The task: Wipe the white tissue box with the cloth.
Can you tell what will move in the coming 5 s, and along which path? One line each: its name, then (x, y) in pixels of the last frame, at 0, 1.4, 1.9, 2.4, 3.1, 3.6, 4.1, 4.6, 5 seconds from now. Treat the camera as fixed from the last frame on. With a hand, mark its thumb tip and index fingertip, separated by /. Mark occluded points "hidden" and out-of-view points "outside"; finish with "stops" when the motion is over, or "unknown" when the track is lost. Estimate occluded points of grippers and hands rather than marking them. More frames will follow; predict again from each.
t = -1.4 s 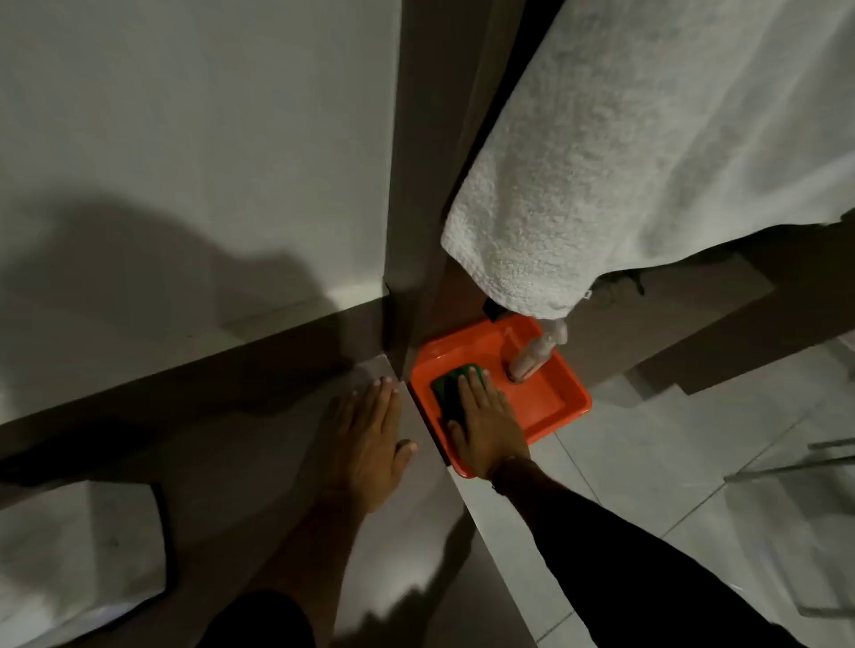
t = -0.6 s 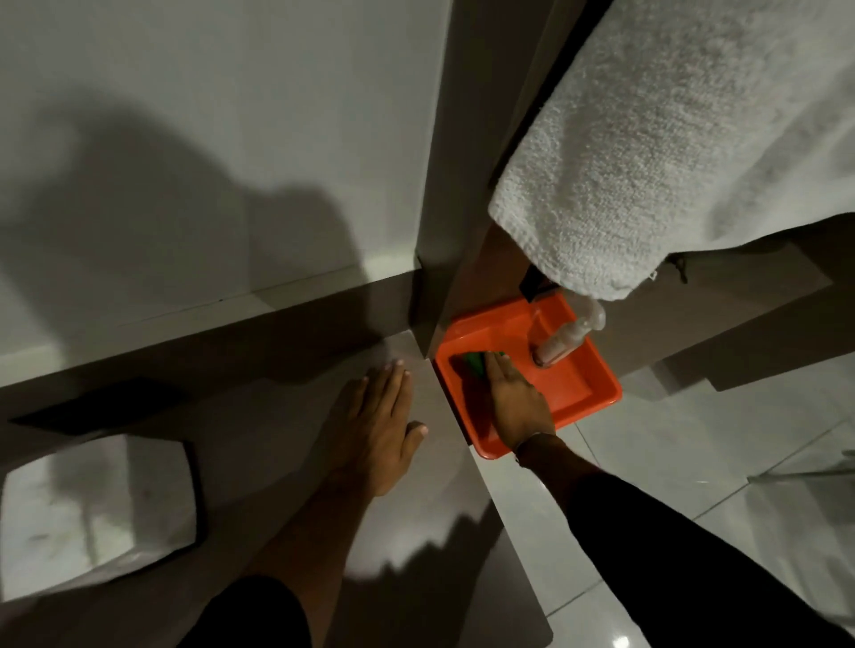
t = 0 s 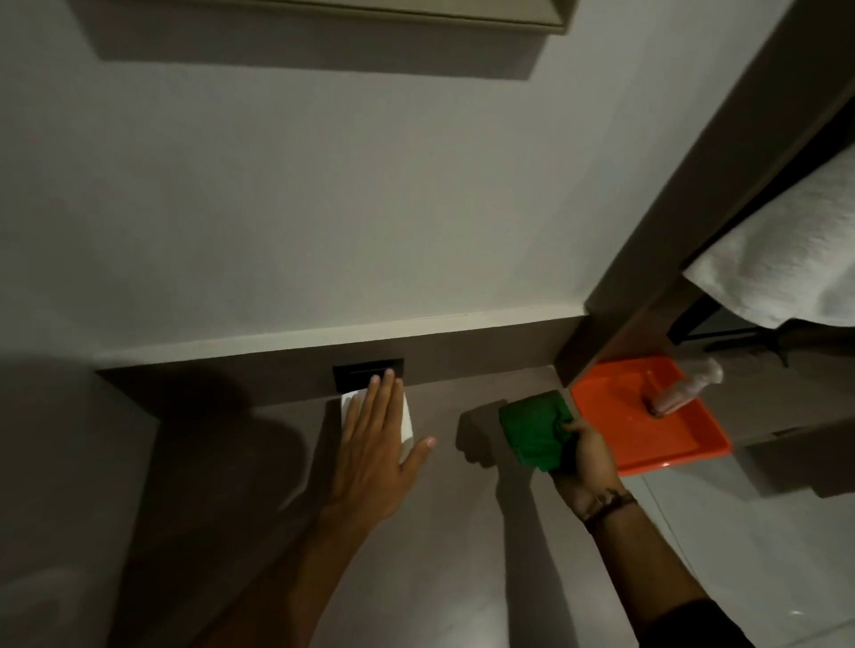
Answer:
green cloth: (537, 430) (398, 424) (405, 431) (416, 424) (418, 428) (400, 423) (386, 428) (396, 449) (410, 419)
left hand: (431, 434)/(396, 378) (393, 466)/(344, 406) (388, 469)/(344, 411) (392, 473)/(345, 412) (393, 470)/(346, 407) (390, 473)/(342, 413) (394, 471)/(348, 411) (389, 471)/(348, 416) (386, 468)/(342, 406)
right hand: (560, 428)/(547, 413) (417, 450)/(372, 420) (432, 445)/(384, 430) (446, 449)/(393, 437) (453, 456)/(398, 441) (424, 445)/(376, 424) (412, 452)/(366, 430) (423, 477)/(371, 454) (427, 436)/(401, 395)

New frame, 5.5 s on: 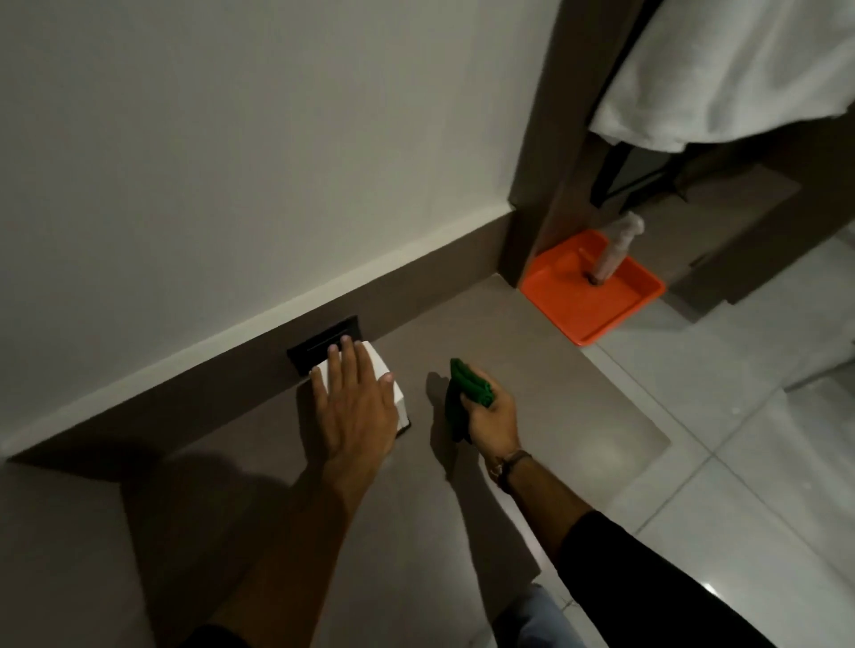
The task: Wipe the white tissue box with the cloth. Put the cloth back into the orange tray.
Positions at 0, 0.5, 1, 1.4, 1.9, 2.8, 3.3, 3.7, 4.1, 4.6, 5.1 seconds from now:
green cloth: (465, 393) (433, 400) (403, 430) (400, 429) (408, 418) (402, 435) (406, 400) (403, 439) (405, 390) (420, 372) (570, 290)
left hand: (388, 375)/(359, 342) (378, 388)/(381, 350) (372, 390)/(380, 354) (370, 389)/(379, 352) (371, 388)/(378, 349) (375, 388)/(379, 353) (373, 387)/(378, 352) (373, 388)/(379, 351) (376, 388)/(368, 351) (385, 378)/(362, 344) (544, 321)/(520, 298)
right hand: (466, 403)/(466, 373) (432, 403)/(432, 376) (396, 424)/(407, 396) (395, 430)/(399, 403) (401, 420)/(397, 404) (399, 428)/(394, 409) (399, 405)/(404, 380) (398, 444)/(402, 414) (397, 407)/(397, 372) (433, 380)/(423, 350) (582, 302)/(565, 271)

